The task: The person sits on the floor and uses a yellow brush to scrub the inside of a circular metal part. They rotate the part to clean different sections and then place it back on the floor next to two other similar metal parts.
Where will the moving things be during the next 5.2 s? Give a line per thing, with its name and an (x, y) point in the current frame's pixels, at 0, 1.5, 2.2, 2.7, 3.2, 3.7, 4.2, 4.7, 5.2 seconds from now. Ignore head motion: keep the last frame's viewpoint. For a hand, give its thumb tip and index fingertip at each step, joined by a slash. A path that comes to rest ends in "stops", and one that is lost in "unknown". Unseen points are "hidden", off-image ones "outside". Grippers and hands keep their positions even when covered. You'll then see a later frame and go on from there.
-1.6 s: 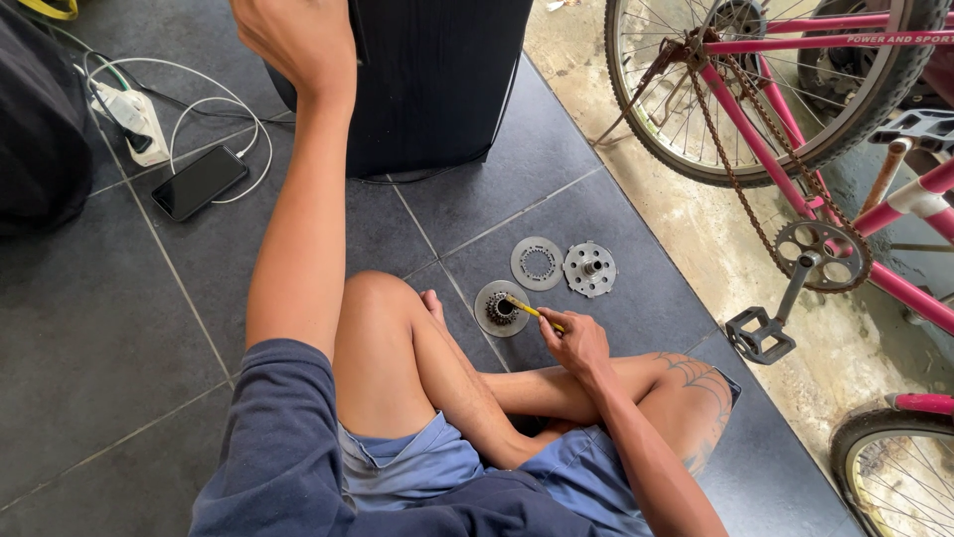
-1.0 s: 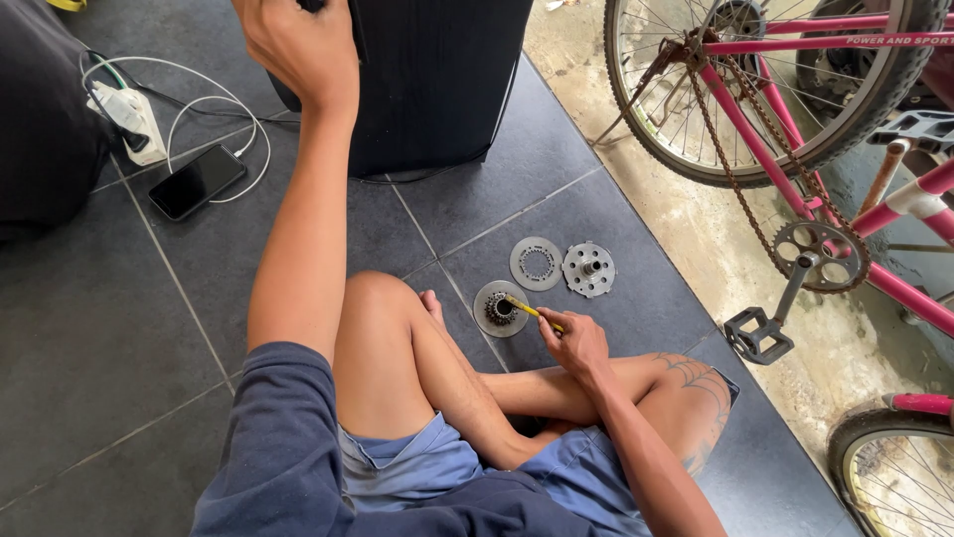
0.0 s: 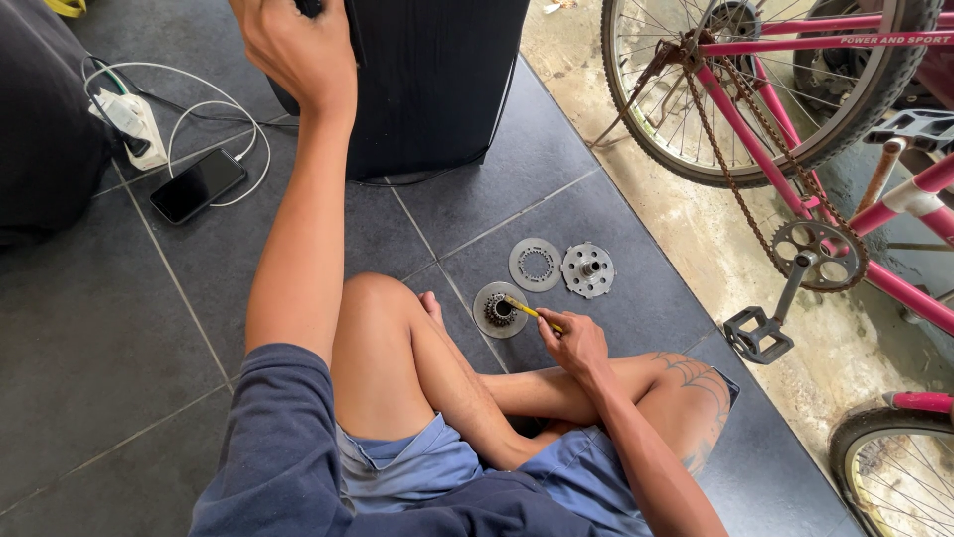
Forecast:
left hand: outside outside outside outside outside (436, 138)/(438, 136) (502, 315)/(509, 300) (507, 316)/(498, 299) (509, 316)/(498, 305)

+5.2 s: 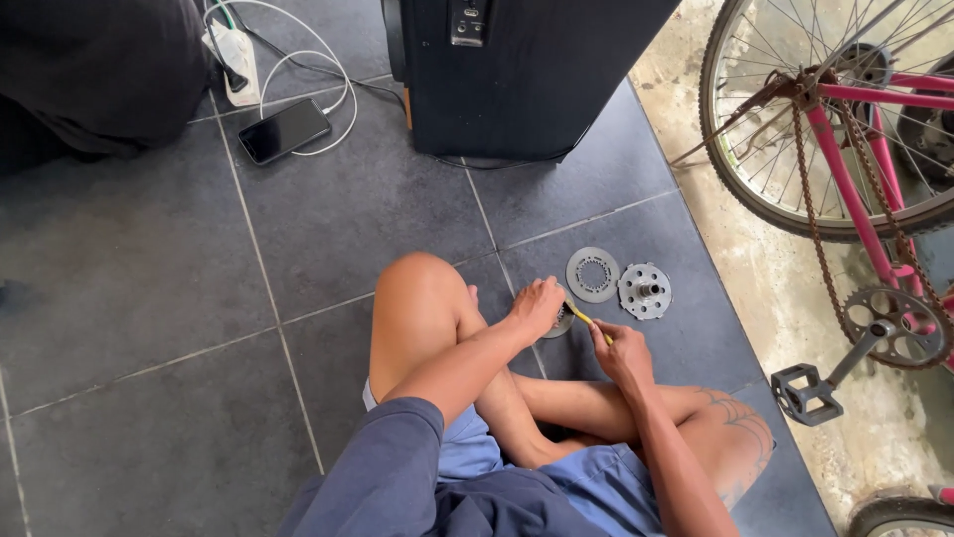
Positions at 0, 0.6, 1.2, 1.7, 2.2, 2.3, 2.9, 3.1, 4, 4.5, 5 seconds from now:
yellow-handled brush: (586, 319) (580, 313) (580, 311) (581, 321) (586, 316) (584, 314) (580, 310) (582, 313) (588, 304) (611, 308) (599, 311)
round metal clutch hub with toothed center: (555, 315) (552, 313) (550, 313) (546, 309) (548, 308) (545, 308) (543, 308) (546, 306) (550, 309) (573, 294) (575, 328)
left hand: (557, 320)/(549, 307) (558, 319)/(551, 302) (552, 313)/(548, 307) (541, 324)/(540, 301) (539, 324)/(544, 295) (538, 323)/(542, 293) (535, 322)/(539, 294) (536, 321)/(540, 294) (552, 323)/(547, 296) (561, 275)/(589, 288) (582, 292)/(597, 317)
right hand: (594, 328)/(592, 324) (591, 325)/(588, 321) (589, 322)/(587, 318) (591, 330)/(588, 326) (594, 328)/(584, 322) (593, 326)/(584, 319) (590, 322)/(581, 319) (590, 323)/(582, 322) (601, 311)/(592, 315) (622, 306)/(616, 339) (603, 313)/(624, 348)

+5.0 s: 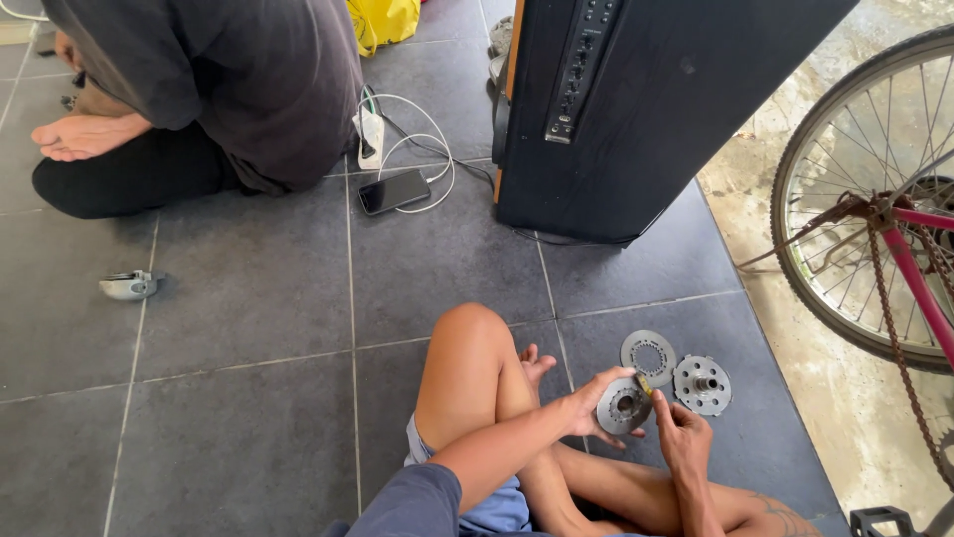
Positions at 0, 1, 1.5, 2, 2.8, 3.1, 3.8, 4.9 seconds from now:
yellow-handled brush: (650, 391) (639, 394) (629, 401) (636, 399) (640, 399) (632, 407) stops
round metal clutch hub with toothed center: (623, 404) (623, 394) (622, 402) (621, 396) (621, 379) (623, 376) (616, 370) (616, 371)
left hand: (634, 369)/(647, 398) (629, 358)/(643, 382) (632, 365)/(639, 386) (628, 361)/(639, 385) (609, 344)/(643, 363) (610, 342)/(642, 360) (603, 336)/(637, 354) (600, 341)/(633, 355)
right hand: (654, 393)/(672, 433) (651, 394)/(666, 436) (637, 403)/(664, 439) stops

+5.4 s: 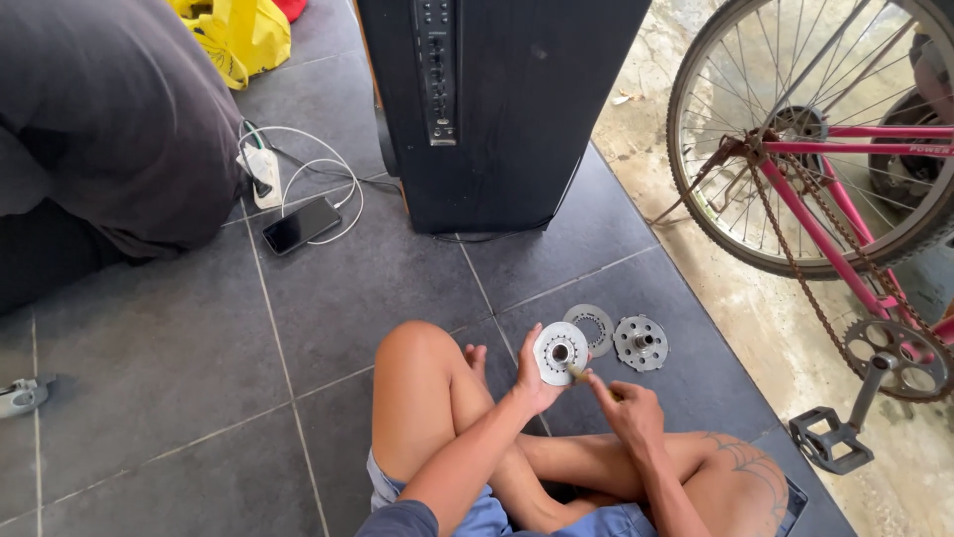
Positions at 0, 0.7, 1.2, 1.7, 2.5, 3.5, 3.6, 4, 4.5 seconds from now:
yellow-handled brush: (584, 376) (585, 371) (576, 383) (596, 362) stops
round metal clutch hub with toothed center: (560, 354) (564, 352) (567, 357) (575, 367) stops
left hand: (541, 324)/(575, 331) (545, 323)/(578, 332) (553, 327)/(584, 340) (568, 336)/(592, 352) (569, 336)/(593, 352) stops
right hand: (589, 376)/(623, 411) (587, 378)/(622, 407) (582, 381)/(614, 409) (600, 367)/(611, 399) (602, 367)/(610, 396) stops

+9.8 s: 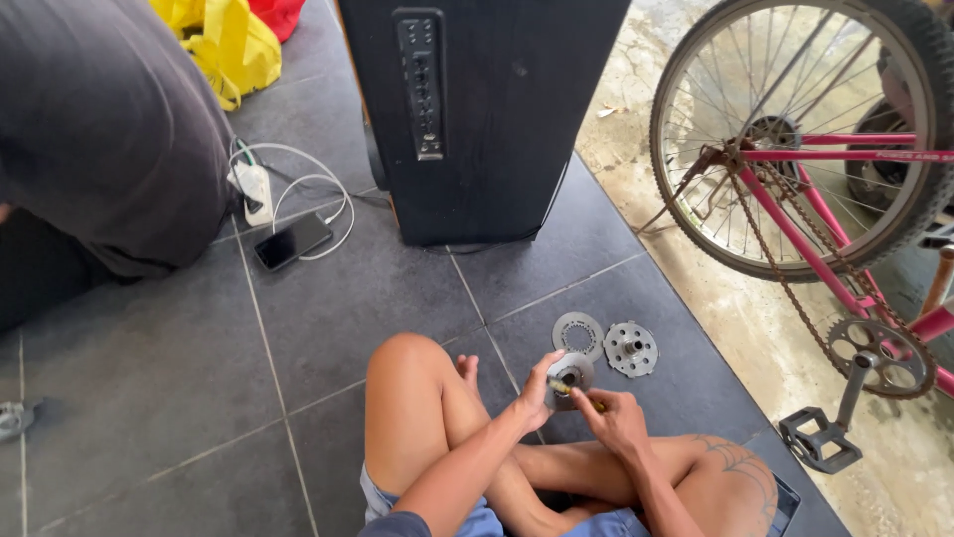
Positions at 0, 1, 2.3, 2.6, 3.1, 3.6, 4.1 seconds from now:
round metal clutch hub with toothed center: (568, 380) (562, 384) (554, 375) (554, 373) (554, 367) stops
left hand: (564, 350)/(586, 370) (560, 354)/(581, 368) (542, 347)/(572, 356) (540, 344)/(563, 350) (536, 341)/(561, 347) stops

